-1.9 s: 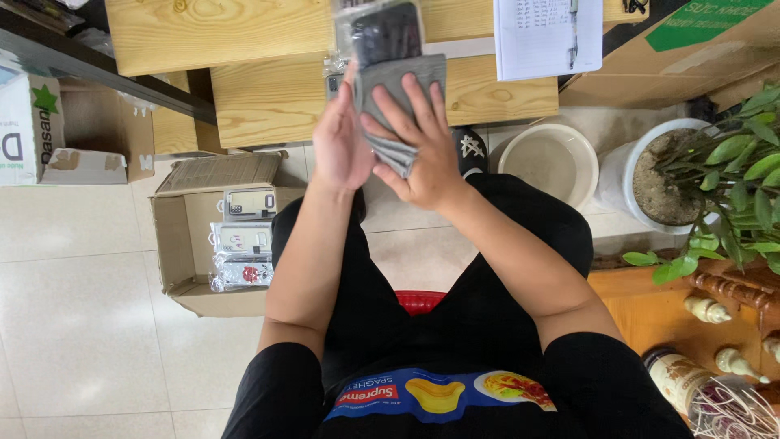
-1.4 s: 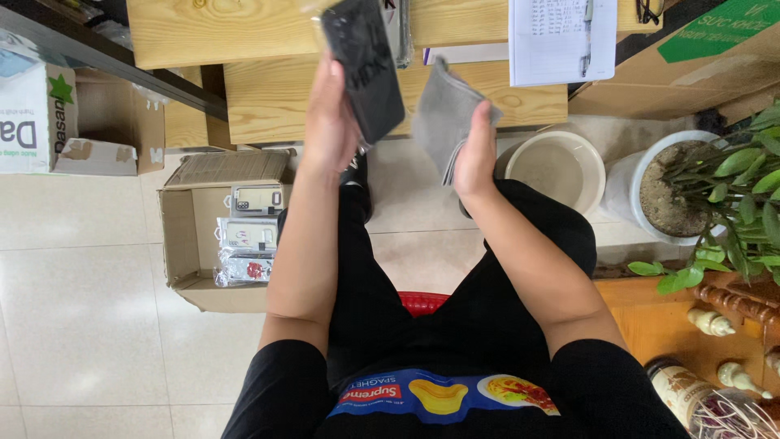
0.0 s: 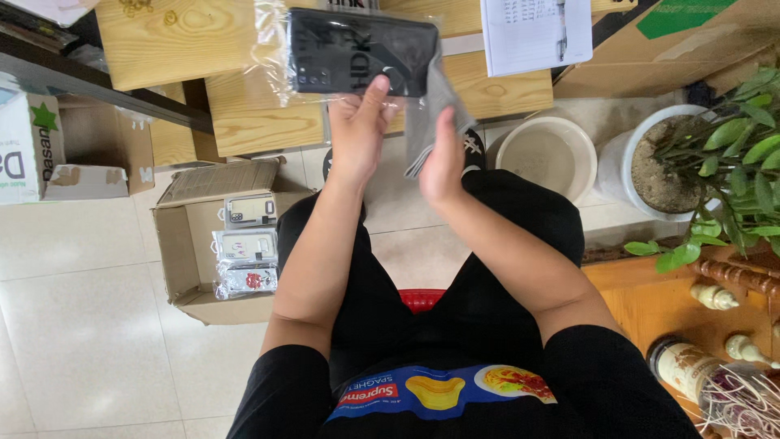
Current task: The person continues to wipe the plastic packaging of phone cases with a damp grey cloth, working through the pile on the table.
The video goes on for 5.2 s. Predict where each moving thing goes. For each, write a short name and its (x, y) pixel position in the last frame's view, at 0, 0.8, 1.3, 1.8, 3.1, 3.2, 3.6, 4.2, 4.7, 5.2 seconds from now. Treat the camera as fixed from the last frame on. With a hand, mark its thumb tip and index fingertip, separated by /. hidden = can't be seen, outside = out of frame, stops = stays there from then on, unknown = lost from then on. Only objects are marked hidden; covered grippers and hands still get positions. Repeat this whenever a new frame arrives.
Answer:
black phone case in clear plastic bag: (353, 52) (323, 57) (366, 65) (369, 82) (438, 129) (426, 115) (395, 49) (398, 94) (406, 36) (392, 91)
folded grey cloth: (433, 112) (409, 133) (475, 69) (420, 92) (482, 52) (484, 61) (395, 107) (459, 72) (399, 102) (454, 73)
left hand: (383, 85)/(359, 127) (356, 85)/(370, 110) (378, 96)/(391, 83) (373, 108)/(380, 73) (429, 134)/(445, 107) (413, 119)/(419, 95) (362, 101)/(403, 75) (394, 123)/(389, 67) (378, 112)/(410, 83) (389, 130)/(384, 56)
right hand: (452, 117)/(435, 98) (429, 135)/(429, 104) (521, 80)/(499, 53) (412, 125)/(410, 69) (506, 59)/(465, 54) (517, 65)/(507, 49) (382, 152)/(378, 98) (473, 89)/(463, 69) (387, 142)/(386, 89) (482, 84)/(463, 58)

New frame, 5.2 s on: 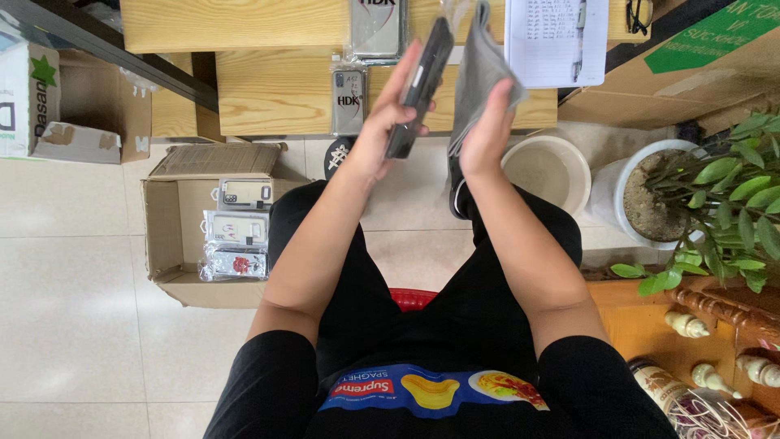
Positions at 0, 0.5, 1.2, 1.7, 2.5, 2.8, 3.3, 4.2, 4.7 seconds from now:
black phone case in clear plastic bag: (420, 85) (399, 52) (357, 67) (438, 106) (407, 170) (437, 131) (366, 69) (406, 155) (407, 167)
folded grey cloth: (483, 76) (409, 135) (392, 152) (462, 95) (434, 91) (490, 51) (383, 136) (429, 83) (420, 100)
left hand: (414, 123)/(416, 51) (390, 83)/(395, 32) (343, 52)/(340, 18) (439, 118)/(433, 70) (391, 92)/(432, 77) (440, 138)/(449, 103) (328, 55)/(389, 45) (410, 106)/(425, 99) (425, 123)/(433, 110)
right hand: (510, 89)/(492, 63) (413, 172)/(396, 119) (404, 189)/(376, 141) (483, 127)/(465, 61) (400, 143)/(408, 86) (495, 72)/(490, 33) (357, 193)/(349, 142) (422, 132)/(394, 84) (417, 139)/(386, 102)

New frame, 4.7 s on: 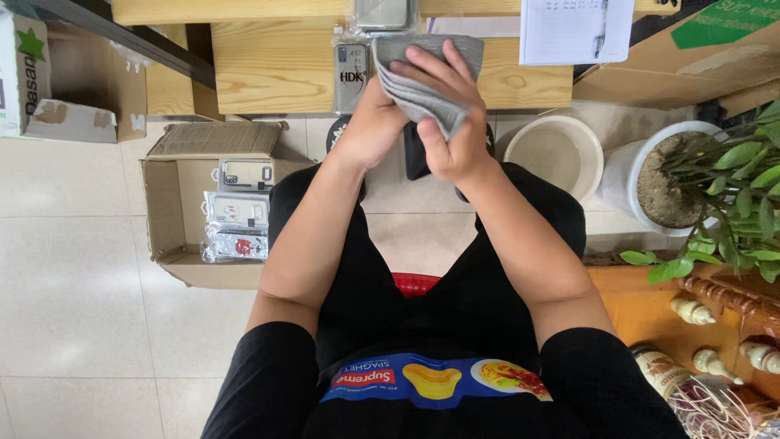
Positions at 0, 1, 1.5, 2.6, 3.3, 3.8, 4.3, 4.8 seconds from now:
black phone case in clear plastic bag: (413, 152) (417, 123) (423, 160) (425, 138) (431, 144) (429, 133) (425, 168) (421, 151)
folded grey cloth: (429, 80) (472, 80) (434, 91) (480, 80) (468, 71) (504, 72) (441, 86) (458, 87)
left hand: (434, 105)/(442, 91) (415, 121)/(436, 64) (442, 126)/(431, 117) (418, 135)/(432, 70) (433, 145)/(452, 66) (435, 113)/(439, 46) (436, 132)/(425, 119) (421, 128)/(427, 53)
right hand: (426, 124)/(392, 82) (488, 97)/(463, 63) (436, 130)/(403, 95) (494, 100)/(467, 59) (457, 83)/(457, 37) (510, 74)/(482, 86) (438, 145)/(409, 99) (472, 115)/(452, 69)

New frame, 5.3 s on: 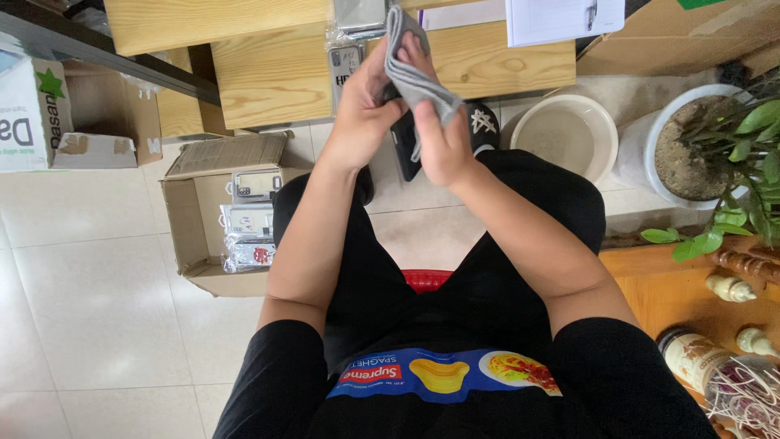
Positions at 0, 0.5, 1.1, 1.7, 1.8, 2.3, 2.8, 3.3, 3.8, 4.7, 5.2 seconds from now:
black phone case in clear plastic bag: (405, 144) (419, 132) (416, 129) (406, 104) (408, 137) (422, 139) (411, 150) (406, 151) (397, 113) (405, 120) (403, 134)
folded grey cloth: (417, 76) (452, 43) (434, 63) (436, 64) (416, 72) (464, 42) (421, 71) (421, 75) (469, 59) (454, 57) (426, 58)
left hand: (412, 103)/(409, 35) (412, 128)/(422, 48) (409, 101)/(398, 35) (396, 104)/(383, 24) (408, 106)/(401, 31) (416, 124)/(424, 50) (415, 121)/(419, 73) (412, 125)/(416, 83) (394, 81)/(379, 29) (407, 100)/(402, 41) (406, 118)/(401, 42)
right hand: (421, 105)/(400, 60) (457, 52)/(441, 43) (438, 76)/(422, 66) (444, 88)/(428, 66) (409, 97)/(407, 55) (472, 41)/(459, 38) (422, 116)/(396, 81) (424, 120)/(397, 93) (485, 56)/(462, 37) (467, 40)/(469, 51) (412, 80)/(418, 27)

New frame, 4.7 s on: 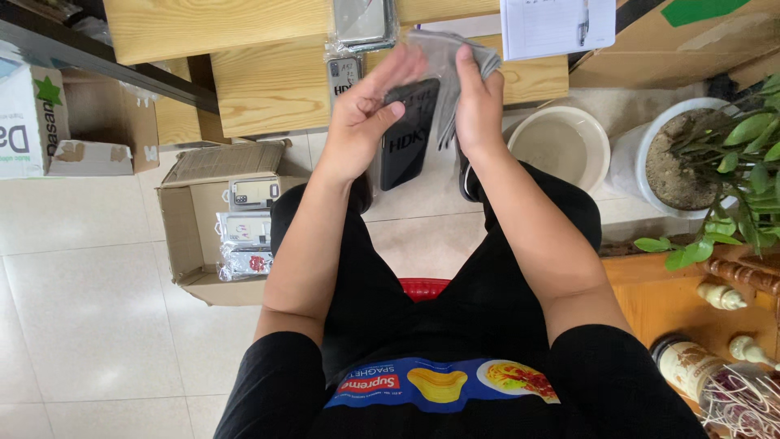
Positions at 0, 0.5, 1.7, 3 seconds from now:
black phone case in clear plastic bag: (406, 130) (405, 145) (364, 54) (362, 43)
folded grey cloth: (453, 71) (427, 72) (381, 107) (444, 89)
left hand: (408, 112)/(404, 55) (408, 129)/(404, 56) (309, 48)/(331, 9) (346, 52)/(360, 39)
right hand: (466, 55)/(468, 65) (414, 92)/(420, 42) (362, 160)/(346, 125) (480, 67)/(447, 55)

